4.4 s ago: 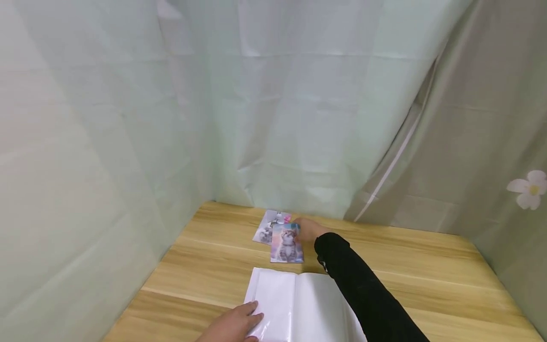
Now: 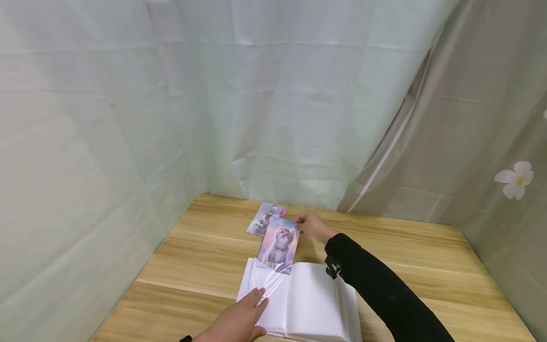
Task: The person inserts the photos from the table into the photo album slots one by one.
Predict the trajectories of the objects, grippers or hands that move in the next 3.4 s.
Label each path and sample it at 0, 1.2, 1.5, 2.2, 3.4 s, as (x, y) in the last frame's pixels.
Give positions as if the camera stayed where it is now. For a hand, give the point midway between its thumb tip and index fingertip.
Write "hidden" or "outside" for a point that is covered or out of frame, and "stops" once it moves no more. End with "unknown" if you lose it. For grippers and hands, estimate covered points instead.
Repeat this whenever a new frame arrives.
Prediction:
kitten photo with pastel sky background: (279, 244) (272, 271) (273, 272) (272, 281) (272, 286)
right hand: (285, 228) (275, 251) (275, 252) (273, 259) (263, 258)

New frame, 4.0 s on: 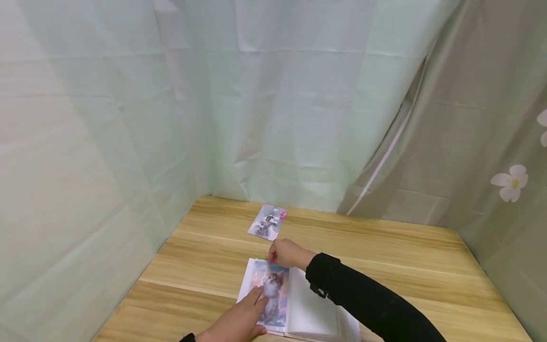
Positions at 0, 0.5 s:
right hand: (264, 265) (261, 253)

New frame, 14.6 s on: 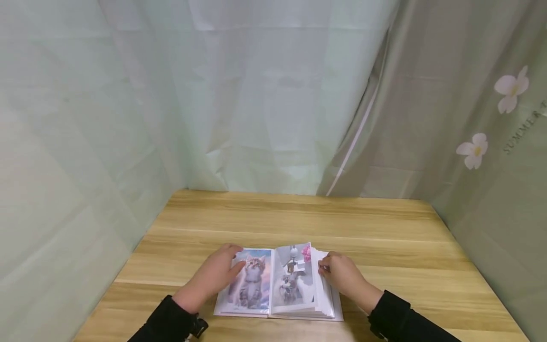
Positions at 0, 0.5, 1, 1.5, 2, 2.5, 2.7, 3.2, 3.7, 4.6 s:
white photo album: (277, 282) (277, 282) (277, 282) (277, 281) (288, 279) (304, 279) stops
kitten photo with pastel sky background: (250, 280) (250, 280) (251, 279) (251, 275) (262, 269) hidden hidden hidden hidden hidden
left hand: (235, 258) (217, 274) (215, 274) (216, 269) (243, 269) (288, 283) (296, 289) (304, 297) (308, 302) (279, 280)
right hand: (310, 269) (310, 270) (311, 271) (310, 271) (312, 272) (313, 269) (312, 269) (315, 268) (319, 272) (313, 286)

